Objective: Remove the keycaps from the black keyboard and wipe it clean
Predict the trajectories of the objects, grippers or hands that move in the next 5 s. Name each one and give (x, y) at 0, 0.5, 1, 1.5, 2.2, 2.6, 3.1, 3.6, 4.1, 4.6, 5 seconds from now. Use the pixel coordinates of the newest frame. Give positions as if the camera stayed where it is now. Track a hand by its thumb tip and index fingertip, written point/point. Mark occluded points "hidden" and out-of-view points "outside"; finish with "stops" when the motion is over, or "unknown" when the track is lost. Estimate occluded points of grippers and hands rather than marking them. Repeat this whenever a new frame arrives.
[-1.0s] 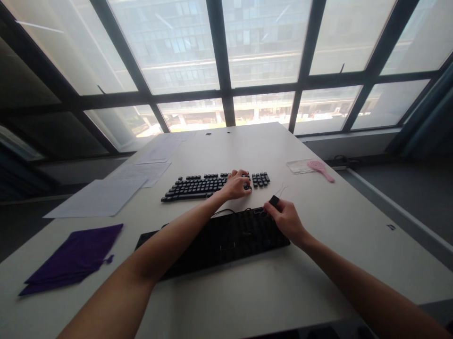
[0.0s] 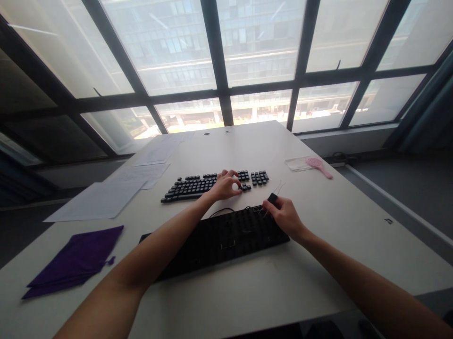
black wire keycap puller: (273, 198) (277, 193) (269, 201) (270, 200) (274, 196) (284, 211) (287, 231) (291, 221) (276, 201) (296, 185) (302, 183)
long black keycap: hidden (263, 232) (271, 238) (253, 183) (259, 184) stops
long black keycap: hidden hidden hidden hidden hidden hidden hidden (279, 234) (267, 209) (268, 187) (268, 182)
left hand: (241, 192)/(240, 190) (265, 239)/(263, 229) (275, 247)/(277, 244) (256, 187)/(257, 183) (260, 186)/(259, 182) (269, 227)/(275, 229) (269, 230)/(276, 230) (282, 241)/(284, 235) (268, 217)/(271, 215) (269, 192)/(271, 188) (269, 187)/(268, 185)
right hand: (263, 201)/(263, 208) (268, 197)/(270, 201) (263, 205)/(263, 210) (263, 204)/(263, 209) (266, 199)/(267, 204) (277, 218)/(277, 223) (279, 236)/(279, 243) (281, 227)/(282, 231) (268, 205)/(270, 213) (287, 185)/(283, 193) (293, 181)/(289, 190)

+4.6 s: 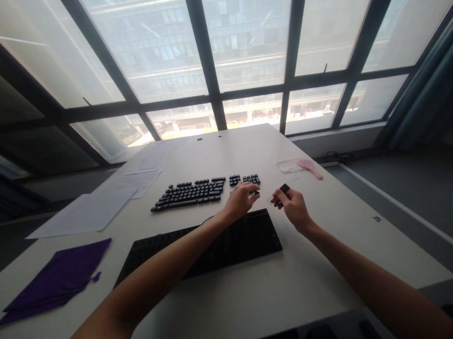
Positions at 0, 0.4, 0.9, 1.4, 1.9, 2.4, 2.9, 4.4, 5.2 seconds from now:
black wire keycap puller: (284, 189) (290, 187) (277, 198) (275, 217) (283, 236) (282, 228) (285, 226) (287, 230) (286, 237)
long black keycap: hidden hidden hidden hidden hidden hidden (277, 243) (270, 231) (262, 216)
left hand: (259, 197)/(261, 193) (260, 191)/(259, 190) (262, 207)/(265, 208) (265, 233)/(268, 230) (266, 233)/(268, 230) (270, 239)/(275, 232) (278, 257)/(279, 238) (278, 242)/(275, 226) (263, 219)/(260, 213)
right hand: (275, 189)/(273, 198) (281, 186)/(278, 195) (270, 206)/(272, 213) (269, 229)/(274, 234) (276, 242)/(276, 246) (277, 233)/(276, 238) (281, 231)/(280, 237) (279, 233)/(275, 237) (275, 242)/(270, 244)

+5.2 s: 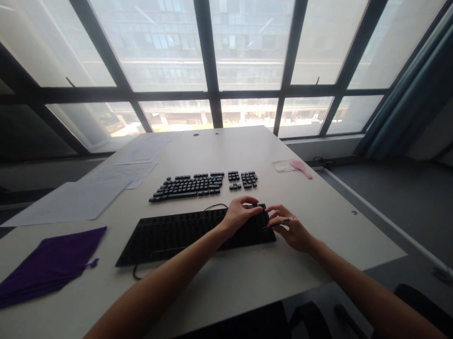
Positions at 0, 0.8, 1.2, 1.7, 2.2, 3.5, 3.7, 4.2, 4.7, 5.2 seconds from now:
black wire keycap puller: (283, 222) (283, 221) (288, 216) (289, 202) (288, 202) (287, 173) stops
purple cloth: (52, 264) (52, 264) (52, 264) (52, 264) (52, 264) (52, 264) (52, 264) (52, 264) (52, 264) (82, 282)
long black keycap: (261, 206) (261, 182) (259, 180) hidden hidden hidden hidden hidden hidden hidden
left hand: (263, 208)/(260, 204) (264, 185)/(262, 183) (263, 182)/(260, 181) (185, 188)/(188, 189) (119, 247)/(128, 240) (124, 248)/(129, 244) (123, 248)/(128, 244) (119, 247)/(127, 243) (52, 277)/(62, 263) (37, 301)/(41, 290)
right hand: (274, 227)/(269, 229) (277, 226)/(274, 228) (281, 222)/(276, 225) (283, 204)/(284, 203) (284, 205)/(285, 203) (288, 173)/(289, 173) (291, 172)/(291, 173) (295, 180)/(294, 179) unknown

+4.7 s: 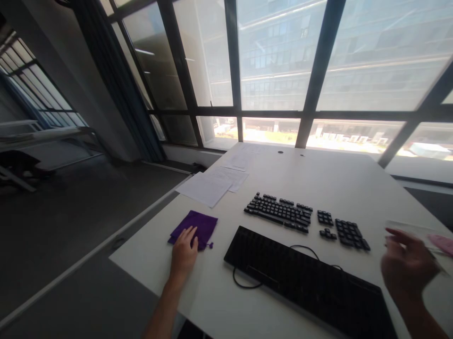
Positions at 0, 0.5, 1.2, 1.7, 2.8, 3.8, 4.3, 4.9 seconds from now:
purple cloth: (195, 229) (206, 248) (188, 283) (205, 269) (245, 248) (247, 250) stops
left hand: (196, 235)/(199, 227) (190, 247)/(191, 240) (171, 275)/(177, 263) (204, 238)/(209, 226) (242, 255)/(250, 238) (239, 249)/(248, 235) (234, 250)/(246, 234) (249, 244)/(257, 243)

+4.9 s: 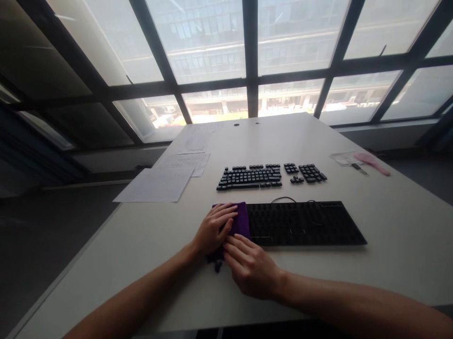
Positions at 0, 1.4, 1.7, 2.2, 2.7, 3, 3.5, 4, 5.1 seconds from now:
left hand: (231, 221)/(240, 215) (233, 235)/(236, 209) (231, 238)/(235, 209) (235, 249)/(235, 213) stops
right hand: (230, 268)/(221, 255) (228, 248)/(229, 217) (229, 241)/(230, 216) (232, 236)/(233, 214) (230, 241)/(233, 214) (230, 241)/(232, 213) unknown

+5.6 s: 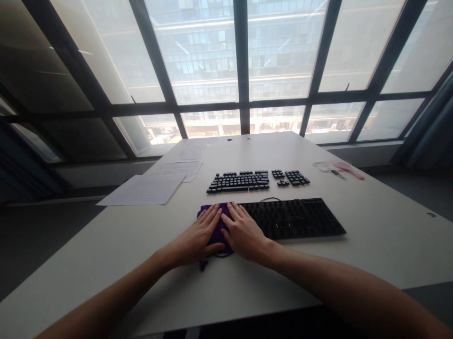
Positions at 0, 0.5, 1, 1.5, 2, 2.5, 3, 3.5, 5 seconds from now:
purple cloth: (217, 229) (218, 230) (215, 229) (227, 222) (228, 222) (228, 221) (228, 220) (228, 220) (222, 223)
left hand: (223, 247)/(225, 210) (220, 227)/(223, 207) (211, 212)/(215, 202) (226, 234)/(229, 207) (227, 245)/(227, 207) (227, 245)/(227, 208) (228, 245)/(230, 211) (227, 237)/(232, 211) (221, 245)/(226, 212)
right hand: (223, 230)/(220, 212) (222, 230)/(225, 209) (225, 222)/(226, 200) (227, 226)/(230, 204) (226, 242)/(227, 209) (226, 242)/(227, 210) (226, 234)/(225, 213) (229, 224)/(228, 219) (223, 240)/(220, 216)

